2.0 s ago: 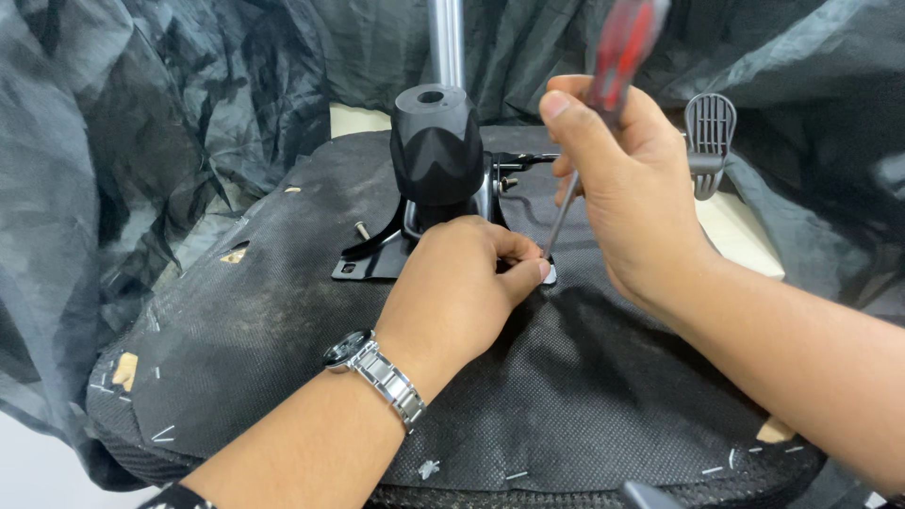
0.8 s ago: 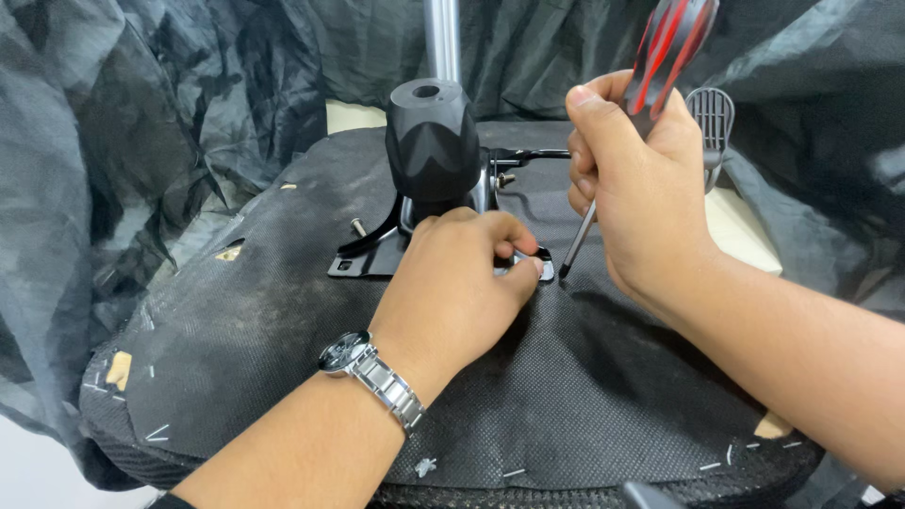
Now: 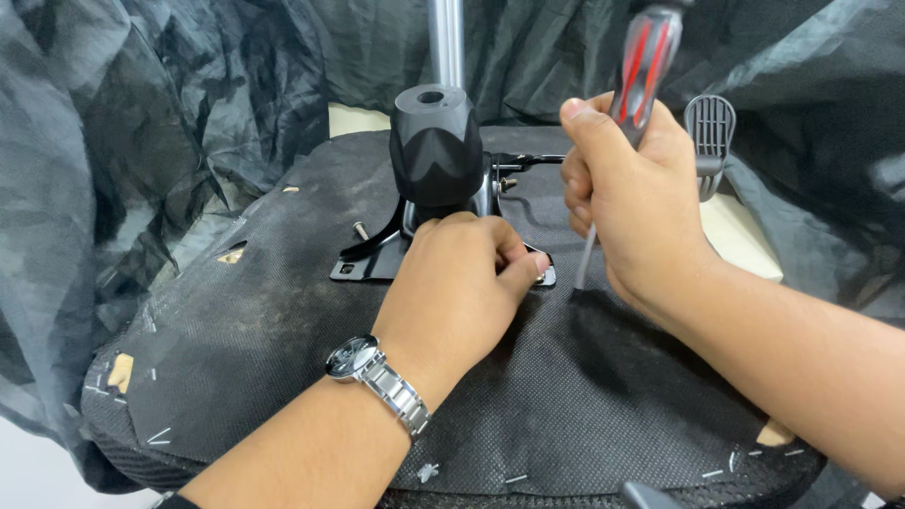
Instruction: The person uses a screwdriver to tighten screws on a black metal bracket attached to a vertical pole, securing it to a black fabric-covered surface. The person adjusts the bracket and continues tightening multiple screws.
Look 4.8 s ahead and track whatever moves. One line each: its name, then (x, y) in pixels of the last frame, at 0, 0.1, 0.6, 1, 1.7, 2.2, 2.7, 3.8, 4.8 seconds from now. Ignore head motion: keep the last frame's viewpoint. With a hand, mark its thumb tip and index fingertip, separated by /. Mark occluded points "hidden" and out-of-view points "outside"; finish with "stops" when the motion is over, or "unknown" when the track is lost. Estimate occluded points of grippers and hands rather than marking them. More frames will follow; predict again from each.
red and black screwdriver: (631, 124) (629, 127) (623, 125) (620, 129) (613, 130) stops
left hand: (541, 267)/(512, 273) (532, 255)/(518, 254) (536, 266)/(512, 269) (537, 275)/(530, 273) (543, 265)/(514, 270) (541, 273)/(525, 268) (546, 267)/(528, 264) (542, 270)/(536, 266) (541, 275)/(535, 269)
right hand: (573, 109)/(578, 128) (572, 110)/(583, 136) (567, 113)/(581, 138) (564, 116)/(578, 141) (560, 117)/(567, 137) stops

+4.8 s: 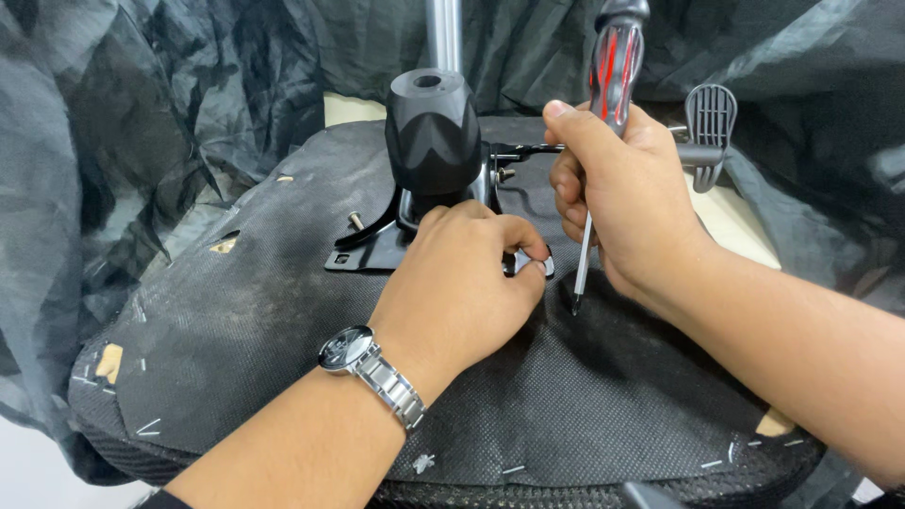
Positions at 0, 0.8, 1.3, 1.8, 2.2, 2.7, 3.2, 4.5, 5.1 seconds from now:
left hand: (538, 270)/(532, 264) (531, 255)/(508, 259) (534, 264)/(509, 266) (533, 256)/(508, 260) (533, 267)/(525, 259) (528, 266)/(536, 257) (534, 251)/(514, 248) (551, 262)/(520, 254) (546, 226)/(508, 226)

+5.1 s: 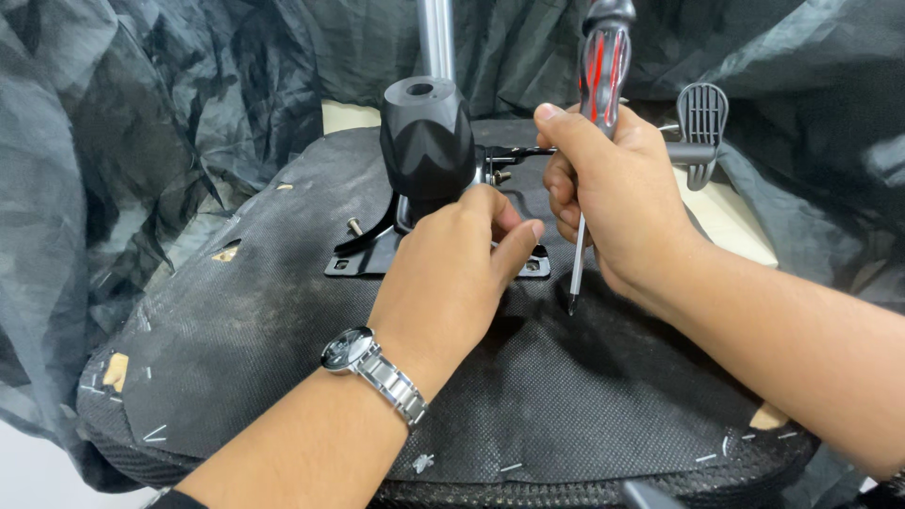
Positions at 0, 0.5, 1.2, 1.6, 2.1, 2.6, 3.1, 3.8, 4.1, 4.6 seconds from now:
red and black screwdriver: (597, 124) (598, 125) (596, 125) (601, 125) (574, 176) (559, 184) (558, 188) (559, 198) (552, 122) (539, 128)
small metal screw: hidden (495, 263) hidden hidden (352, 235) hidden hidden hidden hidden hidden
left hand: (539, 229)/(502, 229) (513, 281)/(508, 267) (335, 223)/(336, 209) (338, 230)/(340, 210) (497, 197)/(401, 167) (477, 202)/(408, 170) (470, 200)/(428, 173) (465, 203)/(433, 176) (488, 175)/(373, 140) (476, 165)/(407, 121)
right hand: (547, 114)/(554, 140) (547, 116)/(557, 138) (542, 117)/(553, 139) (548, 119)/(554, 140) (530, 165)/(531, 184) (514, 186)/(515, 204) (514, 186)/(512, 199) (514, 190)/(513, 207) (508, 125)/(529, 122) (497, 139)/(527, 148)

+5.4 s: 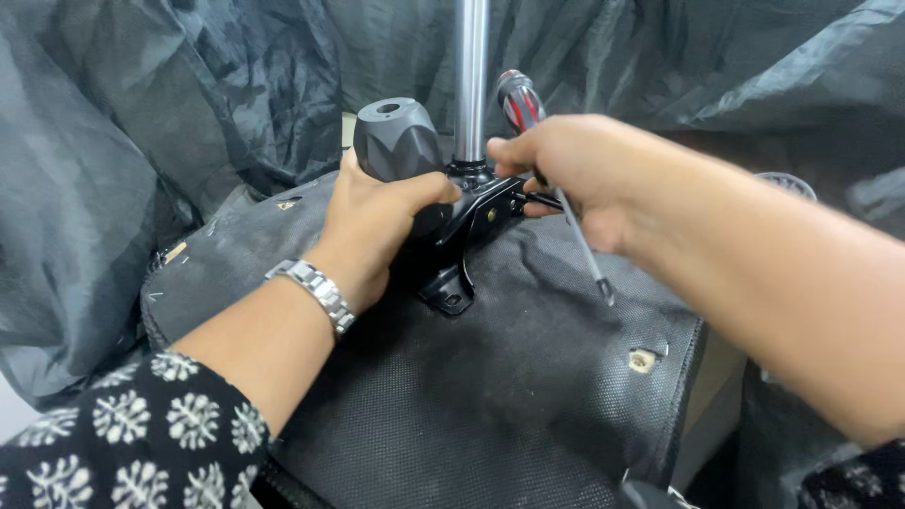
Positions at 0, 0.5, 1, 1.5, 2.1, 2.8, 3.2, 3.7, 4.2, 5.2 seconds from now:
red and black screwdriver: (546, 167) (573, 146) (588, 154) (591, 148) (575, 164) (543, 174) (545, 166) (525, 152) (531, 155) (515, 161)
black office chair seat with metal bracket and pole: (431, 283) (438, 277) (439, 277) (443, 280) (445, 281) (452, 282) (459, 277) (466, 279) (475, 281) (489, 273)
left hand: (451, 192)/(420, 154) (449, 159)/(356, 144) (441, 170)/(390, 150) (441, 174)/(397, 150) (441, 176)/(401, 150) (439, 185)/(425, 160) (450, 166)/(434, 158) (458, 247)/(343, 163) (457, 276)/(397, 222) (413, 252)/(400, 194)
right hand: (484, 138)/(491, 167) (522, 120)/(527, 153) (506, 156)/(520, 178) (535, 176)/(539, 188) (524, 199)/(546, 195) (506, 210)/(512, 193) (511, 202)/(505, 178) (521, 199)/(500, 187) (504, 197)/(485, 184) (493, 192)/(488, 163)

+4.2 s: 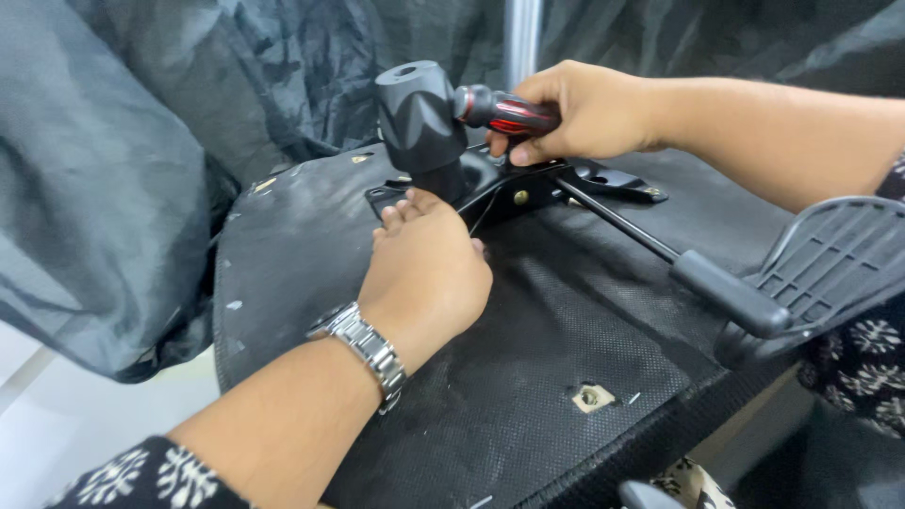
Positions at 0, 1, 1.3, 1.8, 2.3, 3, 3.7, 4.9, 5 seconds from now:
red and black screwdriver: (544, 120) (528, 128) (523, 128) (520, 134) (513, 136) (519, 140) (519, 137) (488, 124) (492, 127)
black office chair seat with metal bracket and pole: (489, 254) (504, 246) (502, 247) (509, 244) (523, 246) (530, 245) (519, 253) (533, 254) (531, 251)
left hand: (470, 249)/(408, 197) (425, 226)/(412, 168) (419, 226)/(413, 174) (410, 215)/(412, 189) (410, 202)/(420, 169) (455, 169)/(436, 186) (438, 226)/(446, 157) (408, 186)/(463, 153) (410, 181)/(465, 146)
right hand: (516, 166)/(497, 154) (505, 161)/(500, 132) (499, 160)/(497, 140) (498, 163)/(494, 135) (497, 160)/(499, 126) (496, 164)/(500, 131) (492, 162)/(488, 129) (484, 151)/(485, 119) (482, 152)/(484, 125)

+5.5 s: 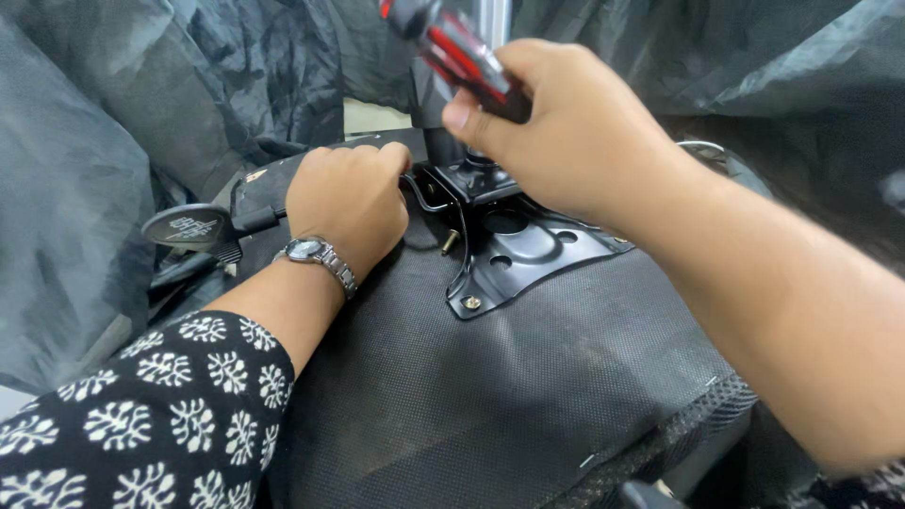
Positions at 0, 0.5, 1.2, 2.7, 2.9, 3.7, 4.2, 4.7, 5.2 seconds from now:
red and black screwdriver: (506, 96) (456, 133) (473, 137) (443, 145) (432, 145) (426, 144) (443, 140) (424, 145) (433, 141)
left hand: (392, 178)/(399, 175) (437, 168)/(423, 133) (464, 175)/(444, 162) (403, 37)/(476, 77) (397, 40)/(459, 73) (367, 73)/(424, 85) (406, 98)/(453, 90) (421, 105)/(433, 119) (405, 100)/(443, 91)
right hand: (450, 113)/(482, 111) (434, 42)/(413, 114) (478, 37)/(437, 110) (462, 83)/(419, 158) (454, 107)/(424, 169) (458, 149)/(437, 178) (459, 192)/(432, 187) (457, 219)/(440, 220) (458, 211)/(430, 220)

